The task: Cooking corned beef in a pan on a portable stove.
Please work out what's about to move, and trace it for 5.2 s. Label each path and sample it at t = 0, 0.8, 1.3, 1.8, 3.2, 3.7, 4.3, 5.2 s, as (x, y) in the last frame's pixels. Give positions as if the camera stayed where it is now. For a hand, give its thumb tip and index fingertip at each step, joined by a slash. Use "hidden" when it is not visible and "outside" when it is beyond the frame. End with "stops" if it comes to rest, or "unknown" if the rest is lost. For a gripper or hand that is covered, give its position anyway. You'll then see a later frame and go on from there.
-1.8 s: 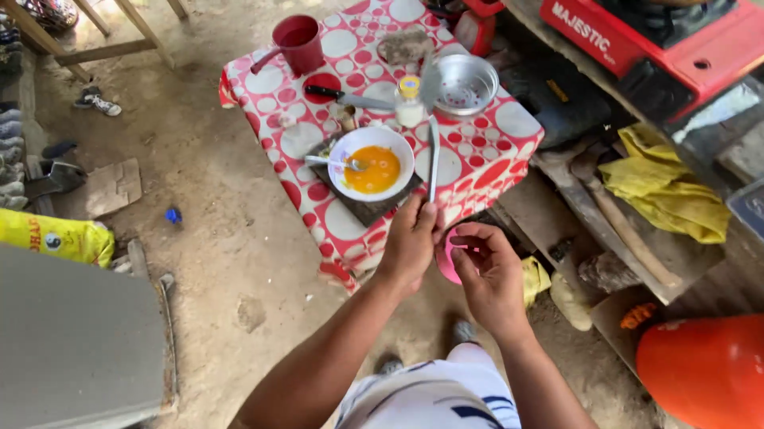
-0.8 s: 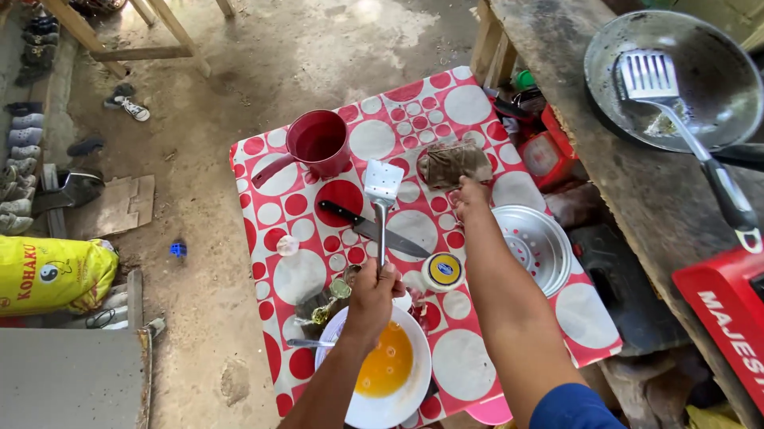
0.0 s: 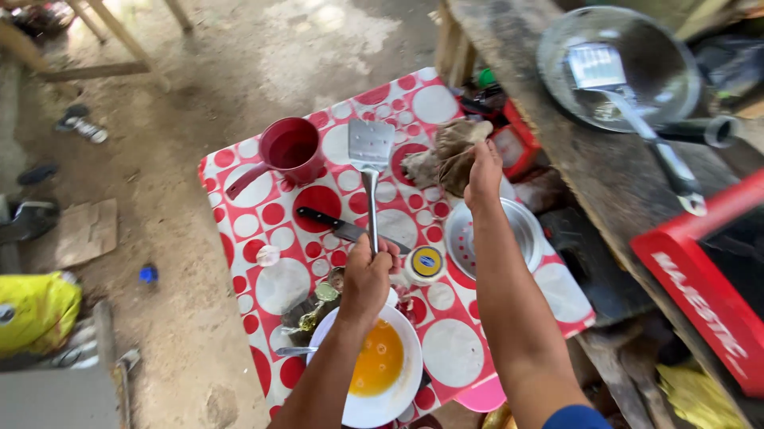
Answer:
metal slotted spatula: (370, 185) outside outside outside outside outside outside outside
brown pot-holder rag: (460, 153) outside outside hidden hidden outside outside outside
left hand: (388, 254)/(388, 251) outside outside outside outside outside outside outside
right hand: (479, 144)/(477, 144) outside outside unknown

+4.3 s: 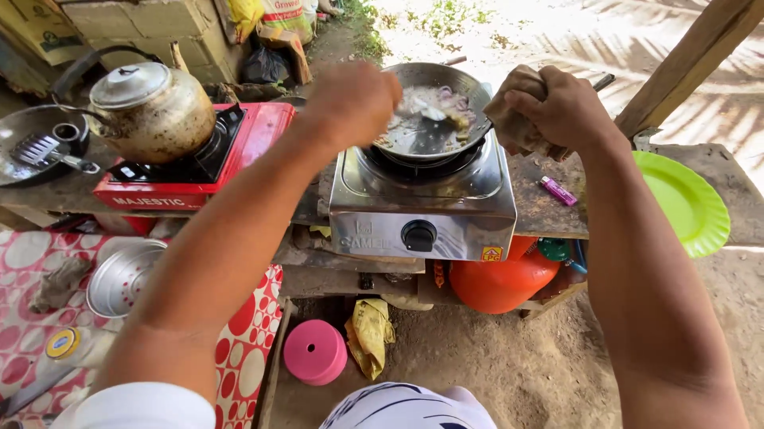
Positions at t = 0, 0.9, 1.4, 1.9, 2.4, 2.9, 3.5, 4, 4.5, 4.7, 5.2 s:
metal slotted spatula: (412, 108) (410, 84) (417, 109) (370, 114) (422, 99) (414, 101) (367, 111) (407, 138) (449, 135) (437, 100) (376, 104)
brown pot-holder rag: (517, 113) (522, 99) (520, 96) (521, 107) (524, 101) stops
left hand: (379, 109)/(389, 108) (391, 90)/(389, 87) (396, 111)/(396, 101) (350, 106)/(353, 104) (396, 112)/(400, 111) (396, 100)/(393, 99) (343, 104)/(339, 101) (394, 127)/(390, 131) (421, 137)/(421, 140) (419, 107)/(417, 107) (362, 93)/(358, 92)
right hand: (504, 102)/(532, 95) (515, 85)/(529, 76) (513, 87)/(527, 74) (512, 90)/(526, 76) (515, 90)/(527, 78) (516, 86)/(527, 72) (516, 87)/(530, 75) stops

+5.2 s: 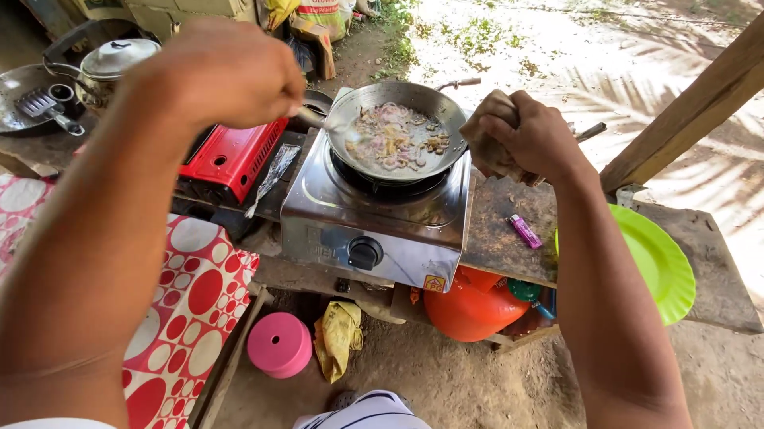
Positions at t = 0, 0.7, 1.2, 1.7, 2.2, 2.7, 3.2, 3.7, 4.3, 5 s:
metal slotted spatula: (316, 119) (375, 108) (309, 109) (336, 124) (383, 119) (381, 149) (401, 112) (310, 112) (342, 125) (344, 109)
left hand: (300, 106)/(301, 104) (355, 111)/(353, 109) (288, 93)/(288, 84) (303, 109)/(307, 104) (352, 127)/(360, 122) (352, 149)/(347, 147) (379, 122)/(378, 121) (288, 101)/(294, 94) (309, 123)/(312, 116) (314, 91)/(317, 90)

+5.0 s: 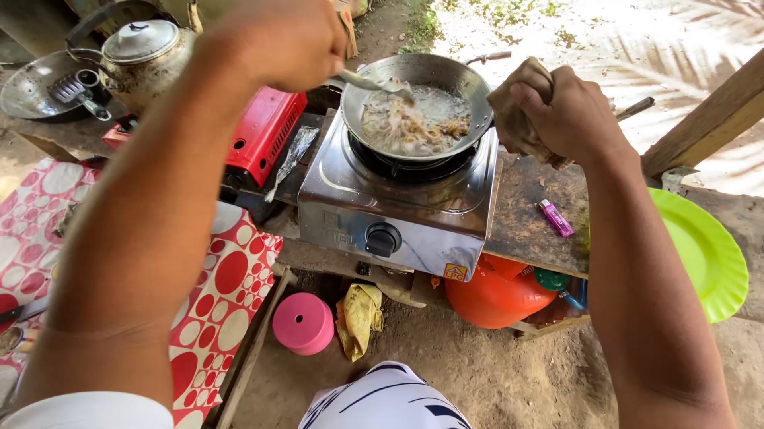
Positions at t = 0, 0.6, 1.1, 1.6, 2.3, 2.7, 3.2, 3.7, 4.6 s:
metal slotted spatula: (364, 82) (384, 60) (339, 122) (409, 131) (345, 83) (340, 87) (395, 102) (403, 95) (420, 122)
brown pot-holder rag: (519, 113) (519, 114) (515, 115) (513, 112) (519, 111) (531, 99) stops
left hand: (333, 63)/(336, 62) (355, 54)/(354, 55) (318, 104)/(292, 81) (358, 127)/(361, 128) (321, 66)/(307, 57) (310, 70)/(300, 59) (365, 86)/(349, 74) (386, 82)/(361, 74) (397, 124)/(372, 110)
right hand: (516, 85)/(549, 81) (513, 92)/(542, 94) (510, 95)/(539, 95) (510, 88)/(541, 92) (516, 93)/(545, 88) (523, 78)/(540, 66) (525, 76)/(543, 63) (517, 81)/(536, 68) (528, 73)/(538, 69)

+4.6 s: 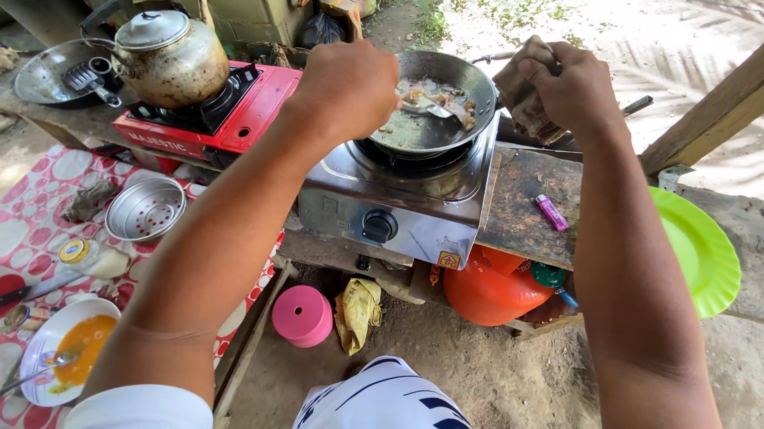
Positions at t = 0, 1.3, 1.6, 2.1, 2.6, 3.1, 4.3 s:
metal slotted spatula: (418, 108) (85, 255) (2, 322) outside outside (9, 292) outside
brown pot-holder rag: (525, 92) (265, 325) (190, 260) (174, 260) stops
opened corned beef can: (27, 317) (27, 317) (27, 317) (27, 317) (27, 317) (27, 317) (51, 321)
left hand: (396, 109)/(373, 96) (117, 297)/(134, 308) (45, 358)/(64, 359) (2, 364)/(24, 366) outside/(18, 352) (70, 305)/(64, 316) (12, 322)/(17, 335)
right hand: (523, 66)/(534, 63) (225, 332)/(230, 320) (145, 296)/(155, 284) unknown

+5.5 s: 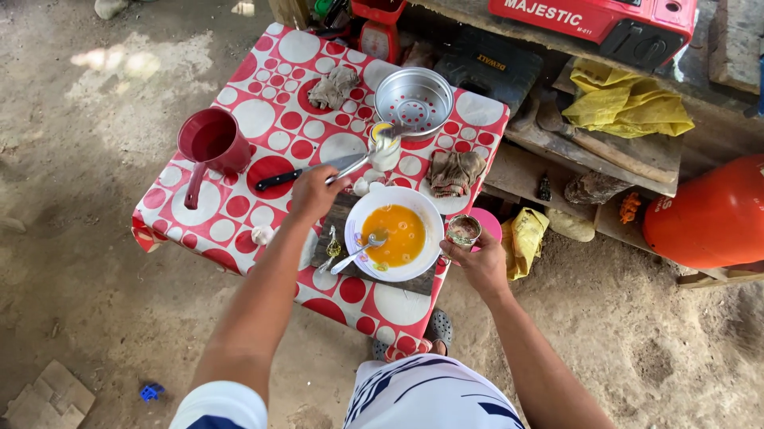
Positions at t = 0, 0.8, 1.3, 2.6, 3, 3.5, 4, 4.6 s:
metal slotted spatula: (364, 158) (381, 136) (369, 145) stops
opened corned beef can: (463, 234) (434, 210) (441, 226) (611, 271) outside outside outside outside
metal spoon: (361, 250) (361, 250) (365, 247) (563, 250) outside hidden hidden outside
left hand: (349, 181)/(337, 177) (363, 173)/(351, 156) (354, 260)/(346, 251) (506, 243)/(489, 243) outside outside outside outside
right hand: (442, 245)/(453, 230) (416, 227)/(427, 209) (425, 241)/(435, 219) (582, 288)/(592, 260) outside outside outside outside

